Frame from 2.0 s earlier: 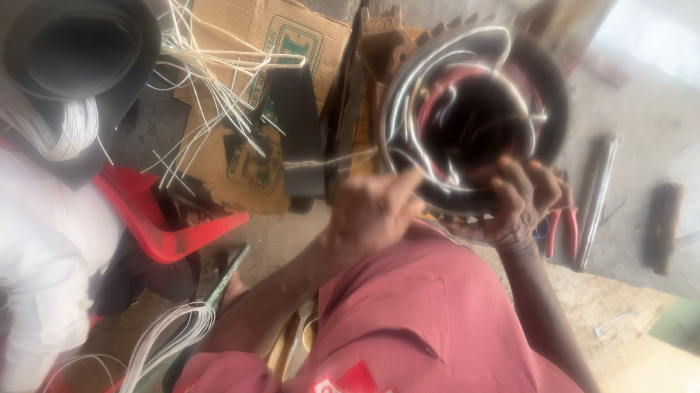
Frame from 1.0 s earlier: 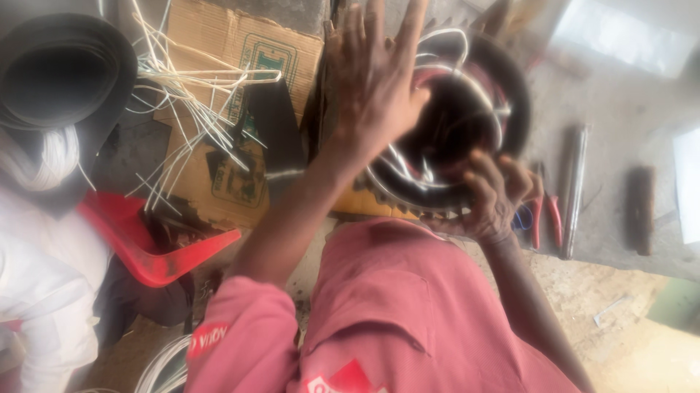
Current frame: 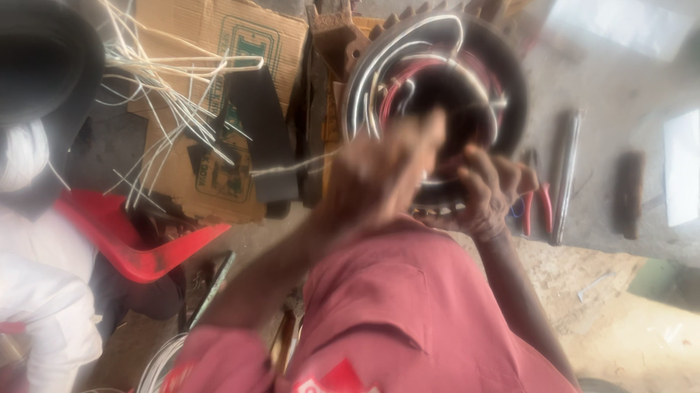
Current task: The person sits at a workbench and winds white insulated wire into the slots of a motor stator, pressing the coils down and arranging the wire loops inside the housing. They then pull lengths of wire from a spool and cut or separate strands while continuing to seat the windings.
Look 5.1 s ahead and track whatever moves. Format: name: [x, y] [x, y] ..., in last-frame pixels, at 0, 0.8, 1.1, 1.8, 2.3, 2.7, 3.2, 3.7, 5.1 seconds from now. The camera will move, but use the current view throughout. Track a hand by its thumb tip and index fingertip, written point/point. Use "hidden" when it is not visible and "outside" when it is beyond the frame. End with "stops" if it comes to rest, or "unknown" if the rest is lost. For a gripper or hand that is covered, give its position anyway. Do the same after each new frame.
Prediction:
blue-handled scissors: [502, 202] [502, 202] [502, 202] [502, 202] [502, 202] [502, 202] [502, 202] [502, 202] [406, 275]
bundle of cream insulation sleeving: [178, 66] [178, 66] [178, 66] [178, 66] [178, 66] [178, 66] [178, 66] [178, 66] [157, 61]
white stator lead wires: [293, 166] [293, 166] [293, 166] [293, 166] [262, 172] [328, 131] [322, 140] [314, 167] [268, 165]
left hand: [431, 157]/[433, 123] [380, 162]/[373, 159] [384, 165]/[378, 161] [346, 226]/[341, 211] [341, 127]/[336, 114] [332, 121]/[342, 116] [316, 129]/[318, 118] [272, 193]/[282, 185] [155, 66]/[155, 67]
right hand: [416, 207]/[462, 161] [421, 200]/[467, 150] [411, 185]/[465, 154] [447, 95]/[439, 92] [363, 127]/[334, 100] [368, 122]/[360, 113] [412, 107]/[407, 113] [392, 103]/[400, 80] [399, 290]/[403, 269]

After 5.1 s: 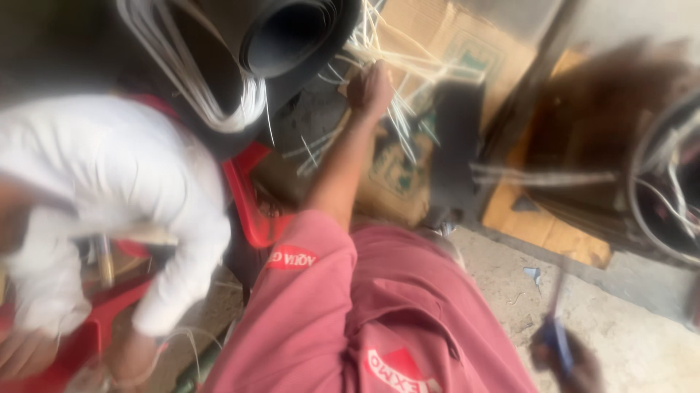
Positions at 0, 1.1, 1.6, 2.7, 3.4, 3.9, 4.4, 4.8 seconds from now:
blue-handled scissors: [555, 325] [365, 135] [374, 121] [376, 131] [383, 149] [369, 144] stops
bundle of cream insulation sleeving: [402, 61] [389, 72] [384, 70] [391, 69] [386, 62] [401, 75] stops
short cream sleeve piece: hidden hidden hidden hidden hidden [363, 194] [438, 227] [447, 208]
left hand: [390, 64]/[386, 65] [338, 67]/[339, 74] [347, 86]/[348, 94] [344, 77]/[345, 81] [323, 104]/[326, 108] [372, 202]/[379, 202] [448, 229]/[447, 227] [455, 208]/[458, 205]
right hand: [543, 338]/[543, 317] [368, 147]/[360, 151] [369, 123]/[366, 119] [384, 144]/[366, 137] [377, 171]/[385, 144] [386, 209]/[391, 196] [449, 249]/[447, 246] [464, 222]/[460, 223]

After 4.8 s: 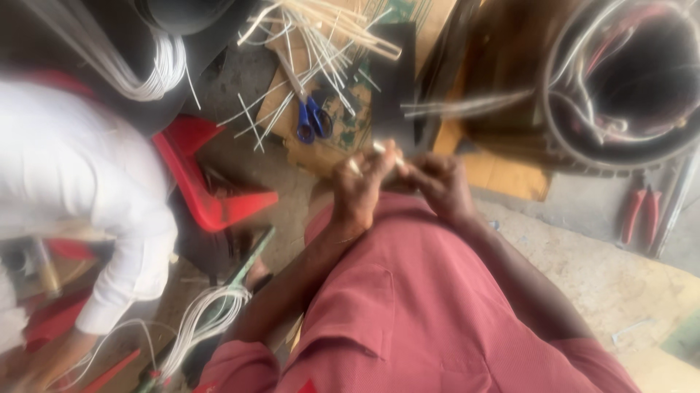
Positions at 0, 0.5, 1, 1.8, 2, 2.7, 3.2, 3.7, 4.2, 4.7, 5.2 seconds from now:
short cream sleeve piece: [385, 155] [329, 112] [309, 135] [295, 140] [288, 143] [291, 140] [302, 130] [319, 138] [322, 135] [330, 127] [331, 126]
white stator lead wires: [468, 107] [508, 101] [466, 100] [440, 110] [433, 111] [438, 109] [437, 112] [462, 107] [461, 108] [478, 103] [473, 103]
left hand: [389, 151]/[393, 149] [329, 117]/[337, 108] [308, 131]/[314, 123] [292, 140]/[298, 132] [283, 148]/[293, 139] [291, 141]/[292, 136] [307, 132]/[305, 127] [315, 139]/[315, 136] [316, 142]/[316, 136] [324, 127]/[325, 122] [330, 127]/[328, 121]
right hand: [404, 169]/[402, 171] [418, 117]/[405, 91] [358, 110]/[342, 105] [317, 127]/[297, 135] [309, 132]/[287, 141] [309, 124]/[293, 133] [315, 135]/[299, 124] [346, 133]/[337, 126] [345, 119]/[337, 118] [350, 109]/[356, 111] [348, 112]/[346, 115]

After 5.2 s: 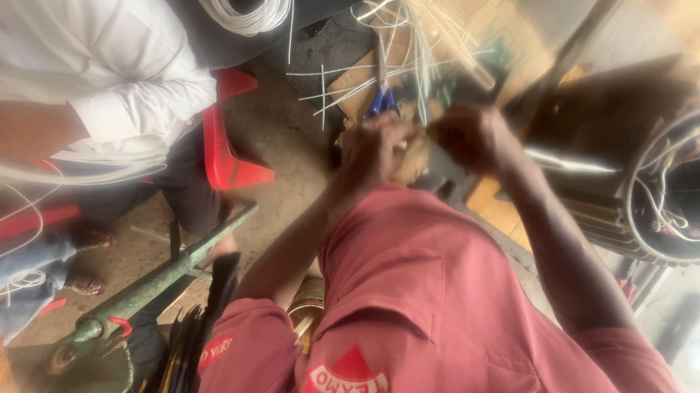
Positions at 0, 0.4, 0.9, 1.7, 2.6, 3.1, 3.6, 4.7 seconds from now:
short cream sleeve piece: [416, 133] [419, 134] [421, 132] [432, 130] [472, 144] [488, 148] stops
white stator lead wires: [569, 163] [569, 162] [570, 163] [576, 163] [605, 172] [598, 170] stops
left hand: [419, 134]/[417, 128] [420, 131]/[414, 129] [420, 132]/[419, 126] [436, 134]/[431, 127] [470, 140]/[465, 143] [488, 149]/[488, 147] [491, 144]/[483, 143] [489, 144]/[482, 148]
right hand: [436, 127]/[431, 128] [436, 142]/[427, 131] [438, 143]/[428, 133] [454, 136]/[449, 127] [523, 152]/[512, 149] [510, 155]/[507, 151] stops

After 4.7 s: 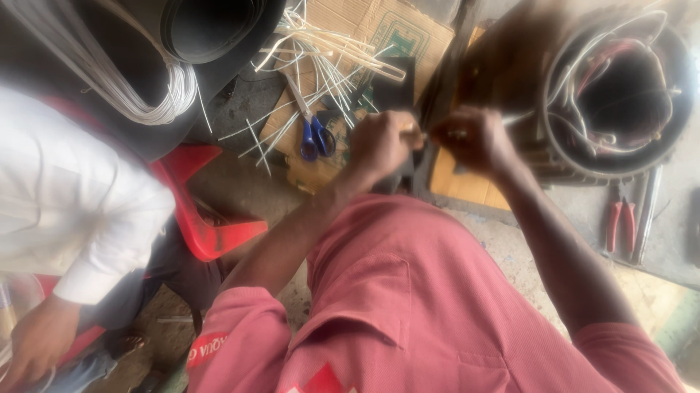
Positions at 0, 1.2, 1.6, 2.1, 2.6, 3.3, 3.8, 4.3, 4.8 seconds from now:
short cream sleeve piece: [419, 135] [426, 130] [395, 147] [401, 135] [379, 129] [437, 123] [454, 129] [439, 123] [440, 119]
white stator lead wires: [518, 117] [518, 115] [515, 119] [520, 116] [497, 120] [474, 131] [468, 132] [463, 132] [462, 132]
left hand: [420, 129]/[416, 134] [436, 137]/[432, 141] [369, 161]/[374, 158] [370, 138]/[370, 133] [364, 135]/[361, 141] [410, 133]/[408, 122] [454, 131]/[437, 129] [425, 125]/[423, 127] [433, 120]/[427, 124]
right hand: [436, 130]/[433, 130] [437, 130]/[437, 129] [426, 147]/[427, 139] [442, 130]/[442, 138] [391, 136]/[401, 135] [466, 128]/[471, 126] [452, 155]/[463, 138] [461, 128]/[458, 123] [460, 127]/[455, 123]

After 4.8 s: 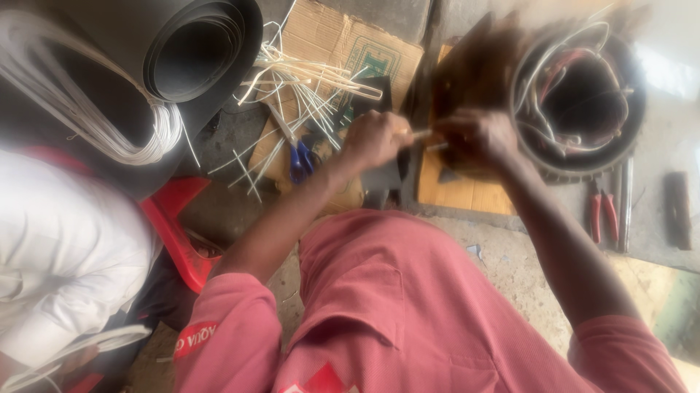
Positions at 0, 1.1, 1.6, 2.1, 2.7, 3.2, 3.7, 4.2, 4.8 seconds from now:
short cream sleeve piece: [419, 134] [413, 145] [373, 157] [379, 150] [385, 162] [382, 161] [398, 155] [403, 149] [408, 146]
white stator lead wires: [441, 144] [500, 123] [470, 133] [471, 132] [475, 133] [478, 135] [500, 126] [506, 121] [504, 122]
left hand: [412, 136]/[407, 139] [403, 152]/[399, 154] [373, 162]/[370, 164] [384, 162]/[374, 161] [377, 159]/[380, 160] [377, 160]/[373, 170] [375, 152]/[377, 161] [377, 150]/[379, 153] [375, 149]/[378, 154]
right hand: [438, 140]/[433, 136] [434, 136]/[427, 137] [383, 154]/[382, 148] [386, 169]/[378, 133] [389, 154]/[379, 139] [384, 148]/[383, 142] [414, 150]/[426, 158] [433, 138]/[440, 148] [425, 148]/[422, 145]

